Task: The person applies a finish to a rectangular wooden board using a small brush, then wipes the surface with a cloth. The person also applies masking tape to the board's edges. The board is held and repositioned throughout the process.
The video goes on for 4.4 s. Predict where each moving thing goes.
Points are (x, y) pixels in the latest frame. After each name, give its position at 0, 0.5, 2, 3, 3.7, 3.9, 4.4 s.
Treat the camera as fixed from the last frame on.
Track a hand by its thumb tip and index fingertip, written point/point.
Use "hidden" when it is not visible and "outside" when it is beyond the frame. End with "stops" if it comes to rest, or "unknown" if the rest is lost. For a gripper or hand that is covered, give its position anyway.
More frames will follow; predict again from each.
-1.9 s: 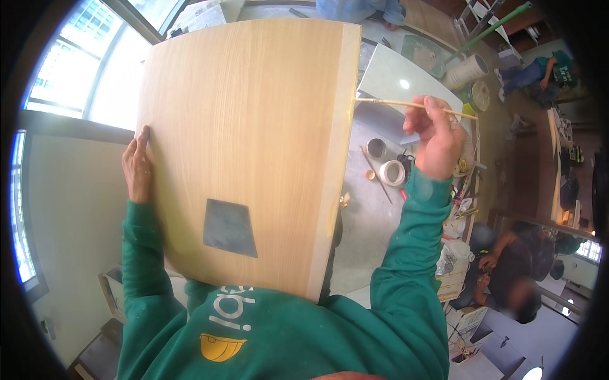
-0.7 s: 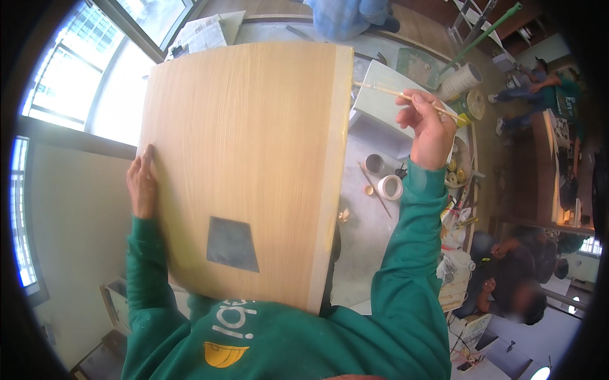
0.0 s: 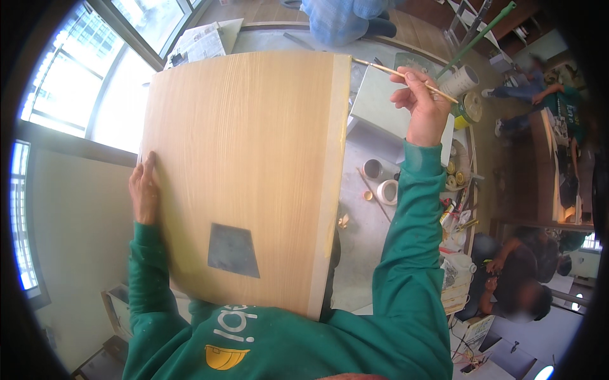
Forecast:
rectangular wooden board: (247, 179) (248, 178) (246, 176) (213, 182) (220, 172) (229, 174) (242, 185)
small thin paintbrush: (406, 78) (410, 80) (356, 242) (380, 204) (377, 207) (380, 207) (395, 242)
flat metal scraper: (232, 250) (233, 249) (232, 232) (156, 207) (156, 198) (163, 202) (194, 191)
left hand: (146, 171)/(150, 150) (148, 170)/(152, 149) (152, 191)/(153, 180) (160, 130)/(150, 141) (164, 123)/(163, 120) (169, 126)/(165, 129) (172, 125)/(163, 136)
right hand: (414, 75)/(403, 69) (417, 76)/(406, 72) (351, 239)/(357, 216) (378, 201)/(376, 199) (382, 206)/(378, 206) (389, 212)/(385, 211) (418, 246)/(403, 239)

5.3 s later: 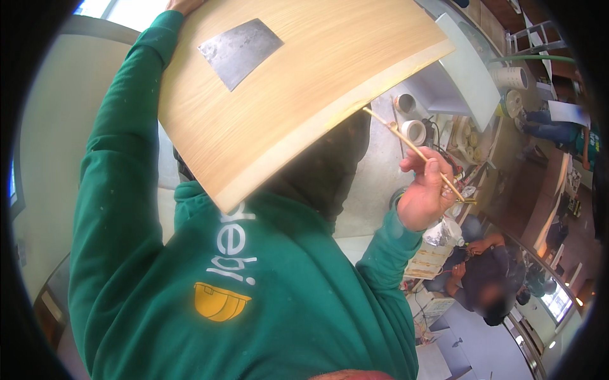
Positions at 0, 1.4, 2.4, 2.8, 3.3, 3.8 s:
rectangular wooden board: (285, 71) (291, 70) (282, 45) (253, 47) (246, 50) (254, 60)
small thin paintbrush: (416, 150) (445, 133) (427, 173) (407, 153) (398, 138) (398, 152)
flat metal scraper: (240, 52) (240, 54) (215, 60) (183, 62) (175, 70) (187, 69)
left hand: outside outside outside/(195, 1) outside/(173, 4) outside/(171, 5) outside
right hand: (433, 160)/(424, 147) (454, 141)/(450, 129) (429, 168)/(426, 162) (414, 152)/(410, 150) (401, 135)/(399, 134) (407, 159)/(403, 155)

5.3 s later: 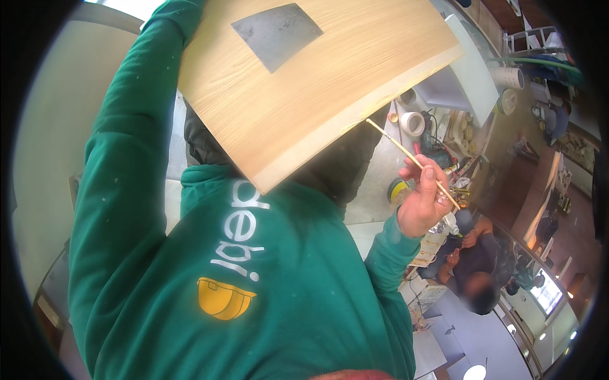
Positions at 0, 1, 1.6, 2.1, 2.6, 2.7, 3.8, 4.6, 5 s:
rectangular wooden board: (309, 62) (307, 67) (312, 58) (314, 51) (312, 53) (313, 53) (304, 55) (266, 49) (274, 46)
small thin paintbrush: (415, 161) (373, 189) (370, 191) (409, 157) (400, 170) (422, 152) (430, 149) (400, 130) (396, 130)
flat metal scraper: (276, 35) (285, 33) (287, 33) (284, 35) (277, 37) (279, 38) (267, 37) (208, 42) (206, 49)
right hand: (428, 169)/(422, 156) (383, 191)/(374, 180) (381, 195)/(374, 183) (421, 163)/(412, 153) (411, 170)/(405, 158) (425, 154)/(419, 144) (440, 155)/(433, 143) (402, 126)/(400, 125) (400, 127)/(397, 126)

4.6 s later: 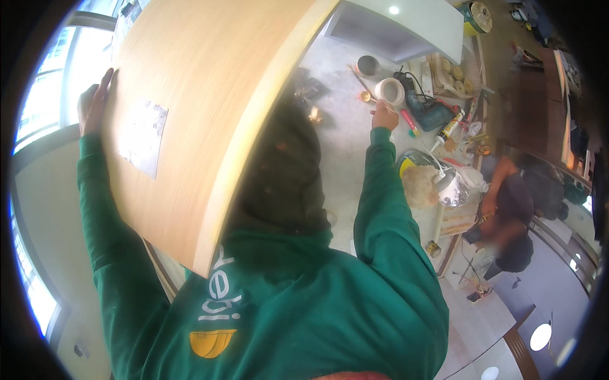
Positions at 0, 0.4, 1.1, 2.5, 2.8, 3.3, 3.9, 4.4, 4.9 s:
rectangular wooden board: (195, 109) (200, 101) (224, 101) (247, 88) (249, 85) (238, 79) (251, 86) (251, 96) (246, 96)
small thin paintbrush: (380, 105) (376, 107) (407, 150) (305, 249) (297, 253) (338, 224) (358, 208) (327, 233) (338, 221)
flat metal scraper: (144, 137) (145, 143) (183, 97) (224, 70) (227, 67) (214, 68) (224, 72) stops
left hand: (110, 72)/(106, 93) (109, 77)/(107, 82) (129, 53)/(119, 73) (135, 41)/(125, 58) (134, 38)/(123, 55) (134, 38)/(124, 52) (144, 36)/(133, 49) (141, 45)/(132, 56) (138, 52)/(129, 62)
right hand: (379, 101)/(378, 100) (379, 102)/(377, 102) (435, 148)/(418, 144) (317, 251)/(309, 245) (307, 253)/(299, 247) (363, 231)/(345, 214) (390, 225)/(370, 208) (340, 242)/(331, 227) (353, 230)/(344, 215)

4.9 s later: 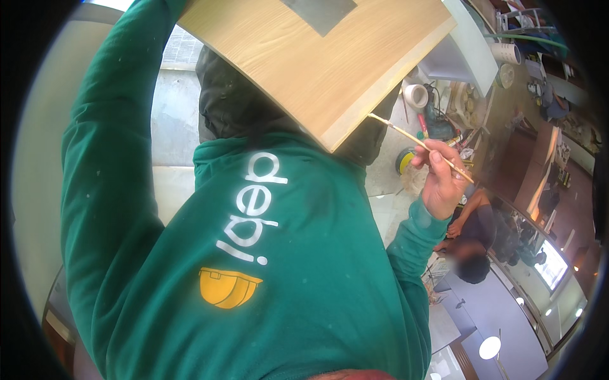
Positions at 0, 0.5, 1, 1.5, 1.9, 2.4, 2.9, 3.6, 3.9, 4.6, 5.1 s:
rectangular wooden board: (328, 36) (326, 35) (328, 37) (327, 36) (328, 36) (329, 37) (313, 36) (282, 21) (290, 7) (287, 3) (264, 3)
small thin paintbrush: (422, 145) (418, 152) (398, 175) (406, 175) (393, 176) (400, 185) (401, 167) (434, 144) (432, 122) (466, 132) (389, 106)
flat metal scraper: (321, 11) (319, 13) (323, 17) (321, 16) (324, 16) (323, 17) (302, 10) outside outside outside outside
right hand: (435, 154)/(428, 142) (428, 161)/(422, 147) (410, 182)/(402, 173) (422, 181)/(415, 169) (405, 185)/(398, 173) (410, 192)/(404, 181) (415, 175)/(409, 163) (443, 149)/(437, 138) (437, 125)/(429, 117) (476, 143)/(467, 131) (396, 109)/(392, 107)

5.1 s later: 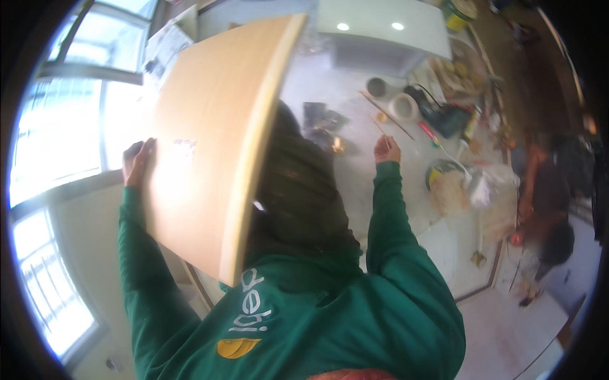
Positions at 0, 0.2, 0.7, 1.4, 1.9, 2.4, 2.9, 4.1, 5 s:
rectangular wooden board: (209, 142) (208, 150) (208, 152) (208, 154) (229, 140) (245, 131) (241, 130) (241, 131) (238, 135)
small thin paintbrush: (384, 136) (375, 111) (399, 125) (394, 125) (408, 114) (381, 69) (371, 58) (368, 74) (384, 41)
flat metal scraper: (179, 161) (181, 172) (176, 174) (172, 181) (191, 167) (207, 158) (205, 158) (206, 158) (199, 161)
left hand: (148, 141)/(147, 146) (145, 147)/(142, 159) (138, 146)/(138, 160) (138, 146)/(136, 161) (148, 137)/(145, 153) (158, 131)/(151, 133) (153, 130)/(151, 145) (153, 129)/(152, 144) (154, 133)/(148, 135)
right hand: (392, 135)/(388, 135) (388, 116)/(382, 113) (406, 125)/(404, 125) (402, 126)/(399, 126) (423, 117)/(414, 116) (407, 64)/(393, 63) (387, 49)/(376, 52) (387, 61)/(375, 64) (405, 41)/(393, 40)

